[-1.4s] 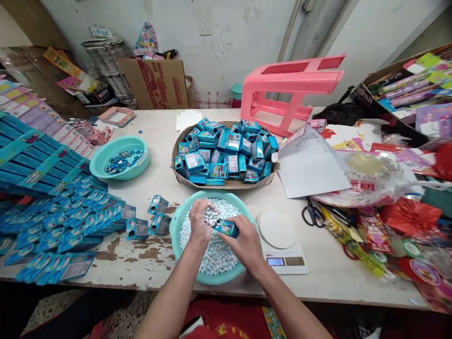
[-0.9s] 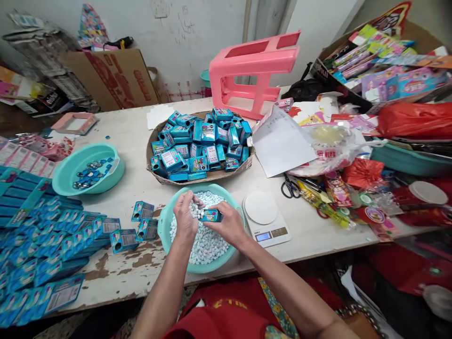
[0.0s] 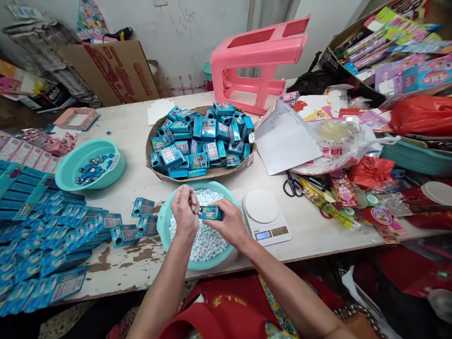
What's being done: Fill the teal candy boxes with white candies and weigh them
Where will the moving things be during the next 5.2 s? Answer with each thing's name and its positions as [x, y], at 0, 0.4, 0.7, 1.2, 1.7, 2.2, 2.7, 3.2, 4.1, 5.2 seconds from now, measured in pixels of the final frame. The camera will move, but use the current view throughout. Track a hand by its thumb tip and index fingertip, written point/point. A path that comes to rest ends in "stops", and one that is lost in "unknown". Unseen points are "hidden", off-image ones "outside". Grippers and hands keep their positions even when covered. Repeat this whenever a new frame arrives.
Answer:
teal candy box: [210, 213] [217, 217] [260, 201] stops
handful of white candies: [194, 204] [196, 206] [198, 206] [200, 207] [199, 213] hidden hidden hidden hidden hidden
left hand: [191, 186]/[195, 193] [203, 198]/[202, 198] [219, 208]/[216, 209] [195, 194]/[198, 203] [191, 194]/[197, 204] [204, 195]/[203, 201] [264, 174]/[260, 183] [267, 174]/[265, 176] [226, 184]/[221, 183] [243, 205]/[244, 198]
right hand: [203, 222]/[206, 208] [215, 226]/[219, 210] [258, 207]/[263, 198] [295, 213]/[296, 207] [307, 243]/[304, 239] [302, 238]/[300, 234] [308, 236]/[305, 233] [310, 238]/[307, 235] [310, 242]/[308, 239] [304, 252]/[302, 248]

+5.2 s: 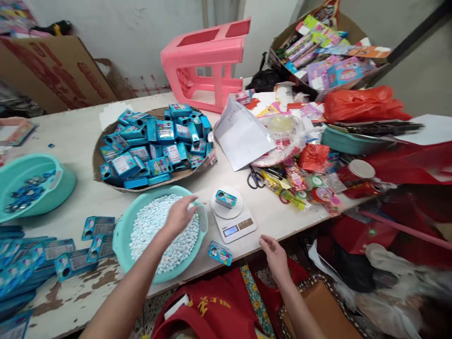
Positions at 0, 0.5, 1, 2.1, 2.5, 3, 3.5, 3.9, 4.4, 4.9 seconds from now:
teal candy box: [226, 199] [116, 195] [90, 211] [87, 213] stops
teal candy box: [220, 253] [220, 253] [226, 251] [230, 200] [230, 200] [230, 200] [230, 200] [212, 200] [174, 219] [227, 199]
handful of white candies: hidden hidden hidden hidden hidden hidden [155, 219] [147, 219] [143, 216] hidden
left hand: [200, 207]/[201, 199] [119, 198]/[103, 189] [89, 210]/[74, 214] [161, 163]/[155, 161] [206, 268]/[214, 248] [189, 219]/[186, 217] [152, 208]/[155, 211] [142, 198]/[147, 212] [128, 194]/[142, 208] [152, 199]/[153, 197]
right hand: [263, 240]/[263, 236] [244, 244]/[243, 240] [220, 256]/[222, 246] [268, 225]/[270, 219] [219, 247]/[208, 240] [216, 270]/[219, 254] [228, 237]/[236, 220] [208, 207]/[214, 197] [170, 227]/[174, 215] [227, 204]/[234, 198]

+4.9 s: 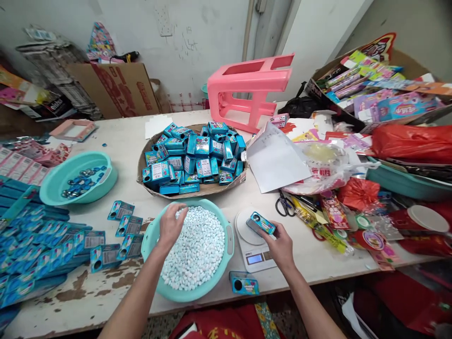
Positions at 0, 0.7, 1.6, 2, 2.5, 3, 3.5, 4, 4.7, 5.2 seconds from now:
teal candy box: [261, 225] [266, 222] [264, 242] [245, 239] [212, 244] [245, 237] [260, 224] stops
teal candy box: hidden hidden hidden hidden hidden hidden [208, 167] [230, 233] [215, 238] [197, 245]
handful of white candies: hidden hidden hidden hidden [191, 235] hidden hidden hidden hidden [178, 236]
left hand: [188, 210]/[188, 208] [256, 208]/[257, 194] [257, 247]/[259, 233] [208, 227]/[205, 228] [186, 212]/[190, 228] [197, 216]/[194, 222] [225, 171]/[216, 163] [212, 218]/[216, 216] [191, 221]/[193, 227] [173, 217]/[176, 224]
right hand: [260, 230]/[267, 224] [276, 289]/[273, 277] [259, 260]/[276, 240] [237, 248]/[244, 236] [210, 253]/[214, 238] [238, 242]/[243, 229] [261, 229]/[270, 216] [232, 241]/[229, 225] [213, 244]/[216, 232] [192, 251]/[192, 238]

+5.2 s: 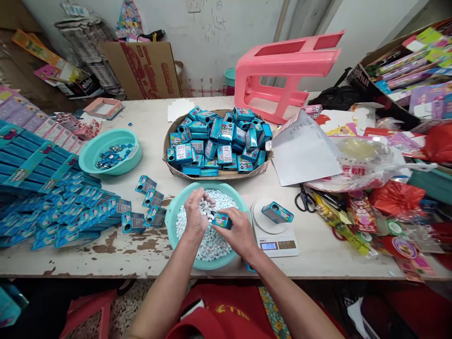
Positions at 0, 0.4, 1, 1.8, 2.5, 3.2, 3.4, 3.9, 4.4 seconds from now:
teal candy box: [221, 220] [223, 218] [223, 217] [245, 207] [218, 220] [222, 213] [221, 215] [222, 217] [244, 215]
left hand: [203, 190]/[204, 198] [204, 189]/[206, 199] [205, 191]/[212, 195] [229, 204]/[228, 201] [203, 192]/[203, 197] [204, 185]/[207, 195] [205, 185]/[207, 191] [208, 190]/[211, 193] unknown
right hand: [215, 225]/[217, 213] [215, 223]/[217, 211] [216, 223]/[218, 210] [244, 216]/[248, 204] [215, 223]/[216, 212] [219, 218]/[219, 209] [218, 219]/[219, 209] [217, 222]/[221, 210] [238, 221]/[243, 209]

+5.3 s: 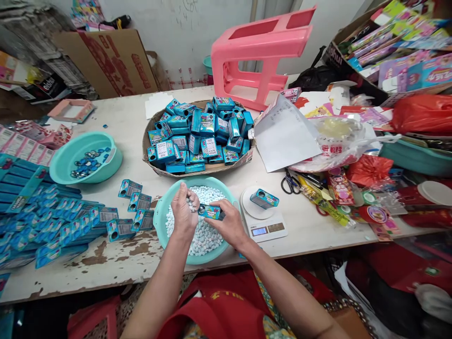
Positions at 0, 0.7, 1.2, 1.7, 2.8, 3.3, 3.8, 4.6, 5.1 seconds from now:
teal candy box: [264, 199] [264, 199] [270, 199] [155, 177] [230, 209] [231, 203] [225, 202] [153, 186] [113, 192]
teal candy box: [210, 212] [322, 228] [325, 234] [265, 202] stops
left hand: [182, 182]/[188, 195] [227, 189]/[226, 189] [271, 204]/[279, 191] [159, 178]/[149, 170] [204, 192]/[210, 195] [218, 196]/[217, 190] [204, 195]/[205, 188] [152, 191]/[145, 178] [117, 192]/[107, 189]
right hand: [208, 218]/[209, 206] [316, 236]/[323, 226] [323, 235]/[331, 229] [267, 206]/[273, 199] [227, 216]/[231, 204] [227, 211]/[234, 201] [222, 210]/[229, 202] [226, 212]/[233, 194] [250, 258]/[252, 240]

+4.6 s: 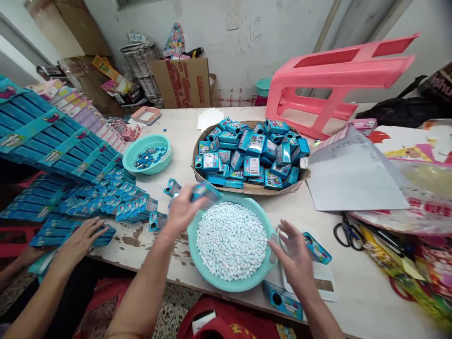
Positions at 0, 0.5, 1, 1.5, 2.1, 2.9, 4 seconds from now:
teal candy box: [205, 194] [163, 187] stops
teal candy box: [282, 300] [284, 297] [285, 299] [286, 302] [286, 302] [286, 302] [312, 289]
teal candy box: [316, 248] [316, 248] [316, 248] [316, 248] [323, 248] [272, 238] [189, 189]
left hand: [205, 199]/[201, 185] [166, 187]/[158, 183] [258, 259]/[261, 242] [246, 215]/[244, 215] [239, 200]/[239, 213] [245, 219]/[243, 210] [246, 224]/[240, 214]
right hand: [272, 245]/[282, 226] [287, 311]/[293, 290] [286, 309]/[291, 296] [319, 301]/[321, 290] [318, 253]/[325, 245] [270, 246]/[274, 235] [315, 290]/[318, 277]

